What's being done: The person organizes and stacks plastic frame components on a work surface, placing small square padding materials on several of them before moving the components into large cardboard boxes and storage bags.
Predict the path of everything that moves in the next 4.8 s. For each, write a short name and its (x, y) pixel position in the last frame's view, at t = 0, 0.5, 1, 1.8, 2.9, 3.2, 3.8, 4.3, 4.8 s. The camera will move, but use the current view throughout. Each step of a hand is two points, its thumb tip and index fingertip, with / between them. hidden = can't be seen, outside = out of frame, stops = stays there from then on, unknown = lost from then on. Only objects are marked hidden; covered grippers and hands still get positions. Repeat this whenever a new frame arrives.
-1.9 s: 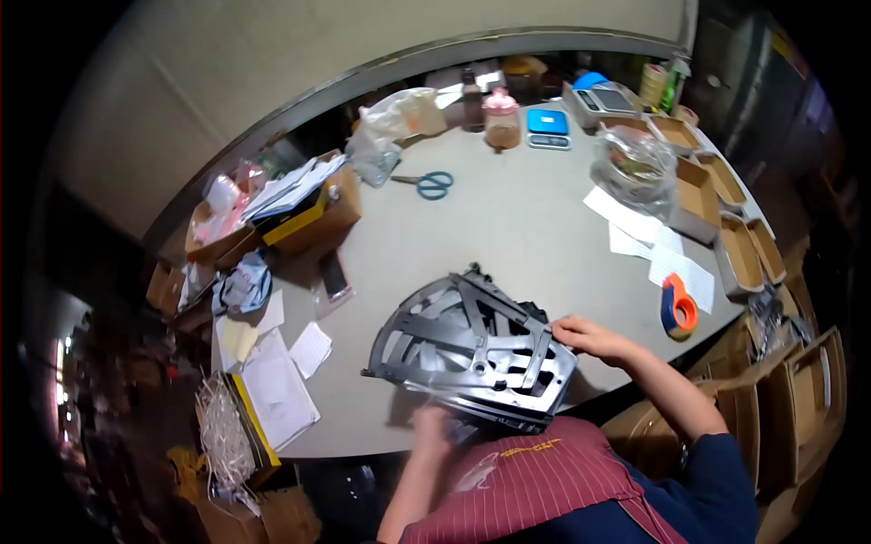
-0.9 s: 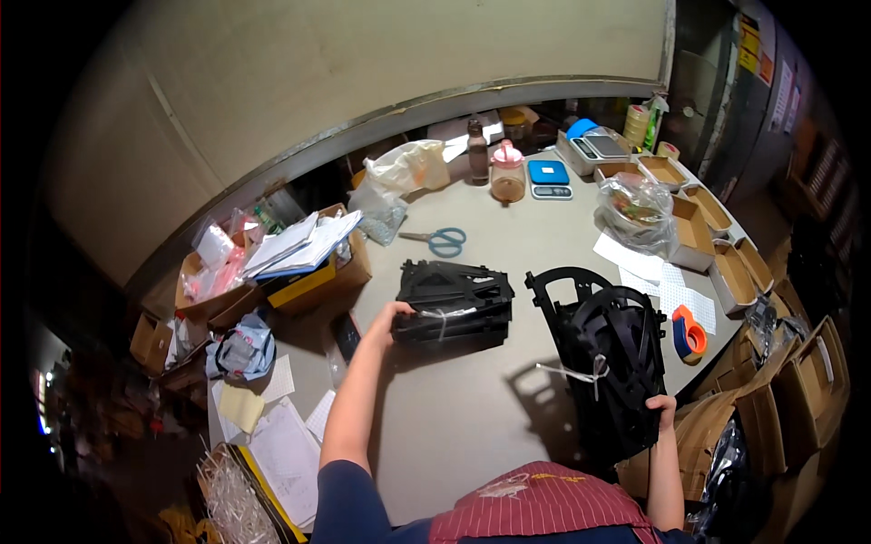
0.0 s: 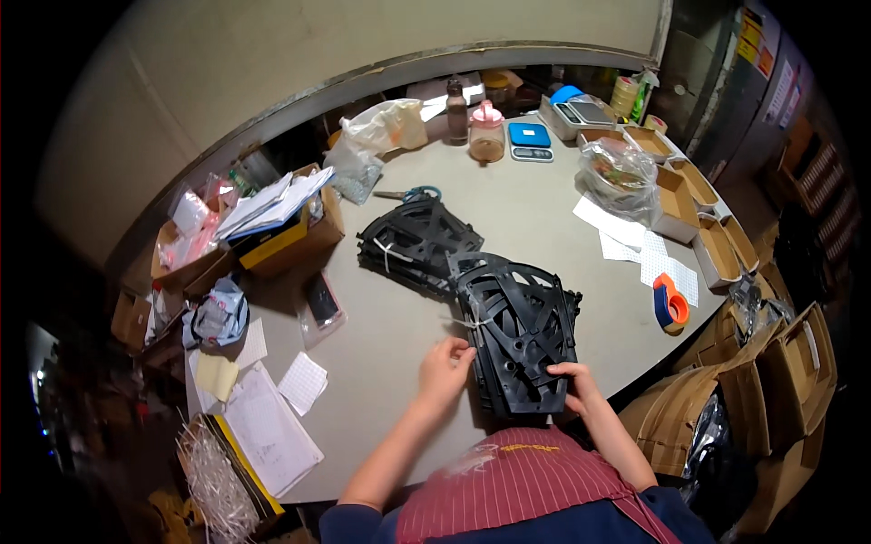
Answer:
bundle of black plastic frames: (520, 333) (536, 344) (541, 331) (538, 336) (530, 333) (527, 335) (521, 332) (514, 324) (519, 344)
white string tie: (476, 324) (493, 338) (499, 328) (511, 353) (484, 355) (425, 381) (249, 417) (207, 523) hidden
left hand: (471, 353)/(464, 348) (490, 356)/(481, 347) (500, 342)/(492, 337) (498, 366)/(499, 368) (489, 368)/(485, 367) (383, 374)/(385, 375) (237, 428)/(239, 426) (223, 495)/(223, 497) (289, 473)/(284, 464)
right hand: (554, 369)/(539, 362) (572, 383)/(575, 366) (527, 339)/(523, 319) (503, 357)/(509, 328) (491, 378)/(494, 323) (499, 378)/(503, 318) (505, 374)/(502, 314) (509, 365)/(503, 306) (503, 382)/(492, 329)

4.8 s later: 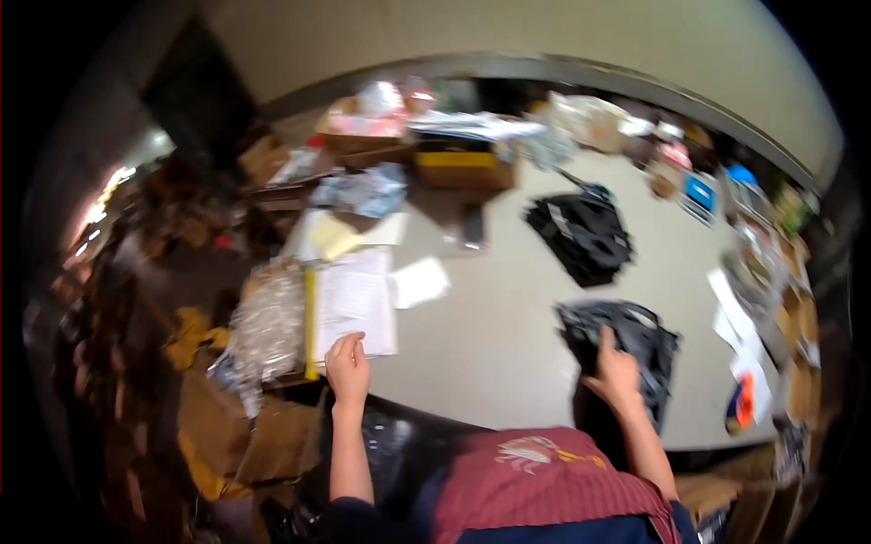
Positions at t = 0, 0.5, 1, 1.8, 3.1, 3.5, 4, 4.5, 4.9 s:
bundle of black plastic frames: (623, 356) (615, 368) (593, 366) (513, 353) (416, 356) (419, 342) (464, 364) (469, 368) (466, 361)
black fan-shaped plastic frame: hidden hidden hidden hidden (570, 346) (549, 337) (588, 326) stops
black fan-shaped plastic frame: hidden hidden hidden hidden hidden hidden (501, 371) (571, 356) (685, 340)
left hand: (361, 346)/(362, 336) (581, 386)/(581, 381) (578, 366)/(582, 364) (486, 355)/(484, 347) (370, 357)/(383, 359) (365, 346)/(381, 352) (425, 360)/(438, 362) (438, 364)/(449, 366) (418, 351)/(432, 360)
right hand: (591, 382)/(611, 330) (643, 382)/(683, 358) (633, 395)/(635, 392) (515, 402)/(528, 385) (594, 349)/(585, 354) (560, 343)/(557, 348) (533, 374)/(538, 371) (623, 350)/(603, 352) (658, 364)/(659, 340)

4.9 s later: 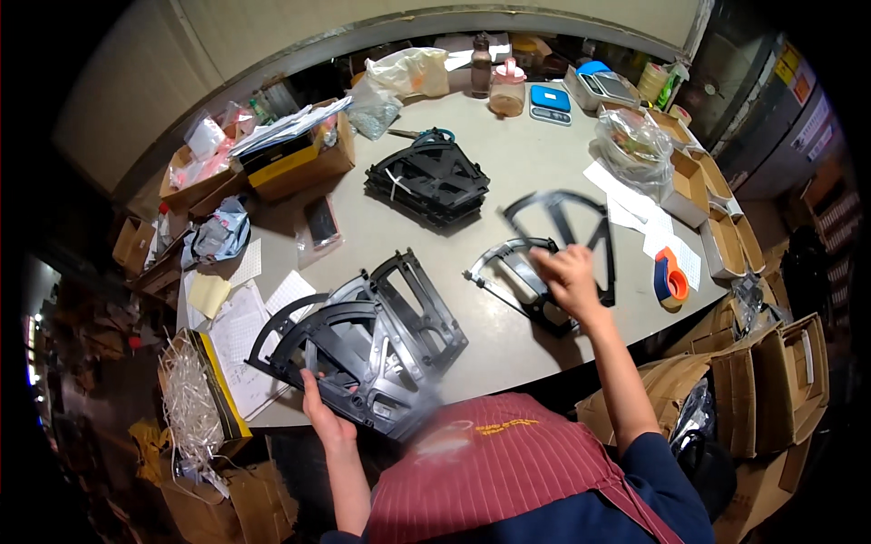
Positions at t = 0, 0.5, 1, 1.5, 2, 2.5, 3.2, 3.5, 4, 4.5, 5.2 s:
bundle of black plastic frames: (351, 360) (384, 351) (379, 358) (363, 364) (373, 348) (325, 383) (314, 380) (295, 368) (275, 364) (333, 326) (407, 327)
black fan-shaped plastic frame: (565, 245) (552, 273) (553, 277) hidden hidden hidden hidden hidden hidden hidden hidden
black fan-shaped plastic frame: hidden hidden (411, 348) (554, 266) (553, 272) (553, 272) (553, 272) (553, 272) (553, 272) (553, 272) hidden
black fan-shaped plastic frame: hidden hidden hidden hidden hidden (315, 360) (324, 365) (390, 310) (386, 321) (395, 319) (415, 313)
black fan-shaped plastic frame: hidden hidden hidden hidden hidden hidden hidden hidden hidden (461, 279) (565, 267)
left hand: (301, 372)/(321, 373) (330, 360)/(355, 360) (326, 368)/(348, 358) (306, 376)/(330, 377) (337, 360)/(362, 356) (303, 403)/(302, 394) (282, 392)/(280, 376) (269, 380)/(279, 377) (239, 392)/(240, 380) (325, 345)/(334, 335) (374, 326)/(389, 318)
right hand: (549, 278)/(537, 255) (528, 292)/(529, 276) (470, 312)/(471, 305) (600, 244)/(603, 235) (421, 393)/(422, 360) (380, 339)/(375, 323) (394, 333)/(395, 325) (442, 296)/(441, 295) (422, 304)/(429, 297) (508, 278)/(507, 280) (507, 310)/(509, 302)

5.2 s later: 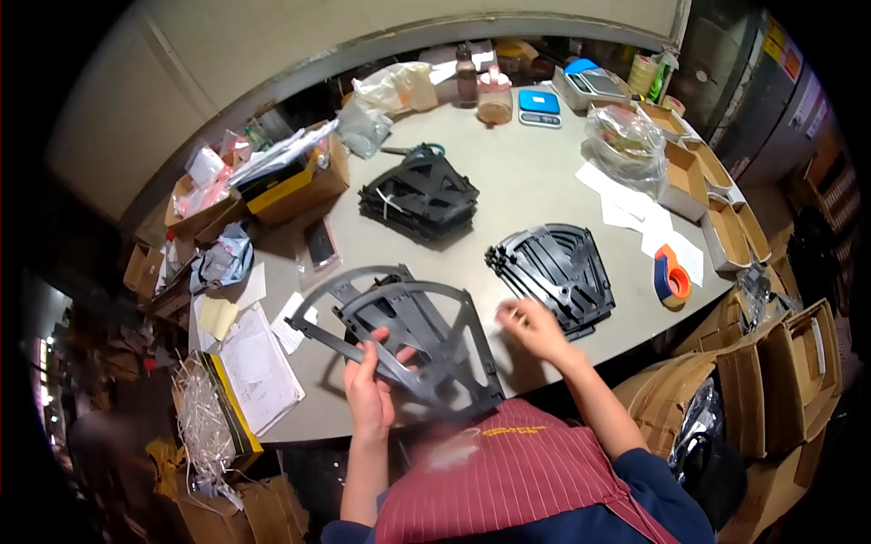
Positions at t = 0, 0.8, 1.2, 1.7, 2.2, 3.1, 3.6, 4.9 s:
bundle of black plastic frames: (401, 343) (308, 375) (361, 351) (383, 347) (377, 342) (370, 316) stops
bundle of black plastic frames: (419, 197) (419, 197) (419, 197) (419, 197) (419, 197) (419, 197) (425, 208) (494, 283)
white string tie: (386, 203) (386, 203) (386, 203) (386, 203) (386, 203) (386, 203) (392, 214) (414, 275)
left hand: (366, 343)/(382, 334) (307, 371)/(317, 374) (380, 313)/(370, 335) (350, 391)/(359, 401) (357, 379)/(354, 377) (382, 373)/(369, 376) (387, 253)/(375, 247) (419, 305)/(392, 296)
right hand: (499, 321)/(502, 313) (589, 272)/(598, 253) (529, 299)/(525, 283) (453, 360)/(453, 350) (436, 382)/(432, 365) (445, 320)/(431, 299) (458, 192)/(476, 191) (536, 306)/(536, 265)

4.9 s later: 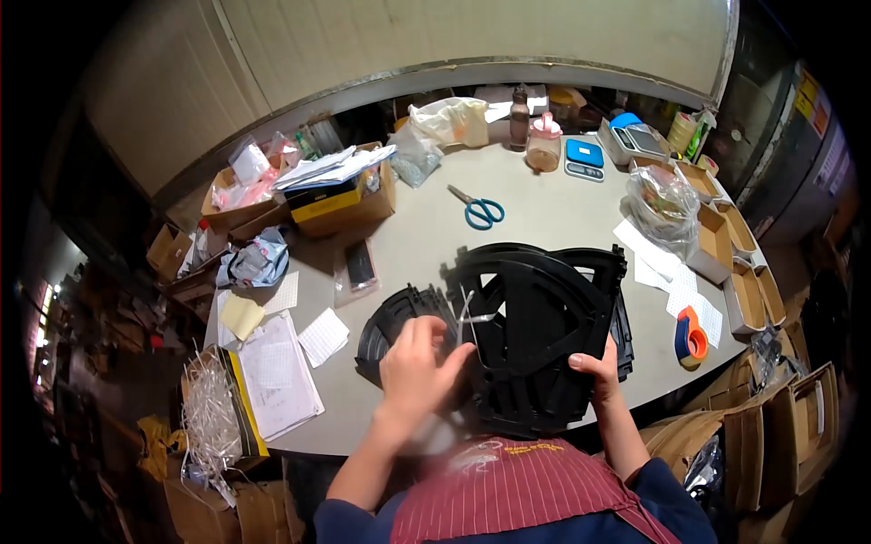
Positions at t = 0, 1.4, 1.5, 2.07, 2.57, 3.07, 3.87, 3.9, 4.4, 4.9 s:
bundle of black plastic frames: (538, 333) (575, 351) (575, 347) (561, 328) (489, 361) (449, 357) (433, 342) (428, 343) (365, 386) (267, 412)
white string tie: (465, 317) (496, 381) (439, 412) (275, 365) stops
black fan-shaped plastic frame: hidden hidden hidden hidden hidden (599, 304) (585, 324) stops
left hand: (466, 346)/(441, 334) (487, 421)/(482, 418) (425, 424)/(437, 416) (321, 369)/(313, 360) (447, 367)/(459, 355) (415, 374)/(415, 357) (415, 382)/(411, 363) (411, 384)/(408, 367) (346, 415)/(347, 397) (243, 463)/(248, 440)
right hand: (575, 360)/(577, 319) (616, 379)/(610, 357) (619, 375)/(614, 368) (606, 350)/(601, 349) (549, 344)/(543, 336) (649, 288)/(646, 277) (441, 404)/(443, 378) (435, 407)/(439, 382) (434, 377)/(434, 356) (423, 333)/(424, 333)

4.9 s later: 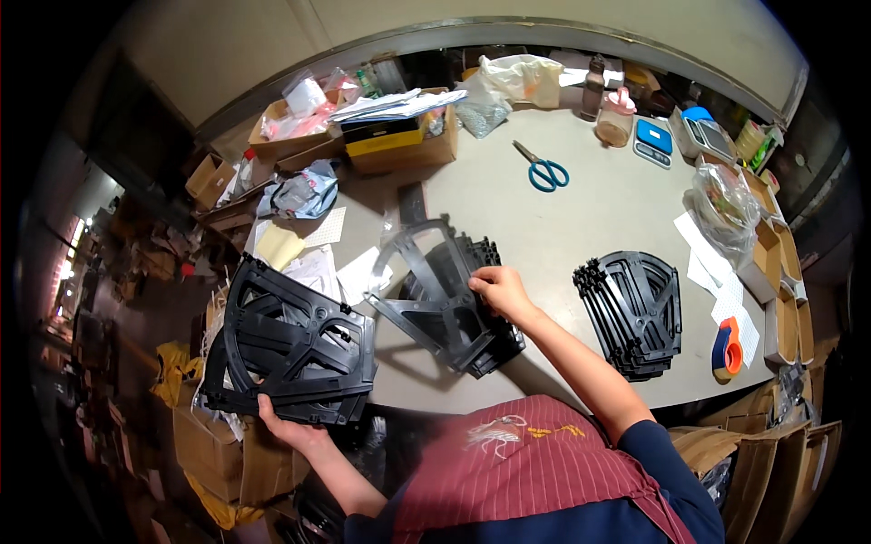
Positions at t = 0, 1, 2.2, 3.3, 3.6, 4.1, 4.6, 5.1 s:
bundle of black plastic frames: (293, 347) (281, 357) (337, 352) (446, 318) (443, 324) (464, 315) (434, 312) (379, 322)
black fan-shaped plastic frame: hidden (432, 302) (473, 303) hidden hidden hidden hidden hidden
black fan-shaped plastic frame: hidden hidden (610, 209) (653, 307) hidden hidden hidden hidden
black fan-shaped plastic frame: hidden hidden hidden (602, 284) (664, 281) (644, 297) (640, 303) (640, 303)
left hand: (258, 398)/(267, 374) (266, 381)/(260, 372) (286, 377)/(307, 363) (403, 319)/(413, 320) (382, 325)/(403, 316) (428, 326)/(436, 314) (419, 348)/(425, 338) (366, 369)/(359, 348)
right hand: (472, 285)/(472, 286) (469, 290)/(474, 288) (633, 242)/(629, 210) (652, 282)/(647, 276) (705, 276)/(700, 274) (618, 294)/(629, 271) (460, 384)/(469, 349) (424, 372)/(417, 352)

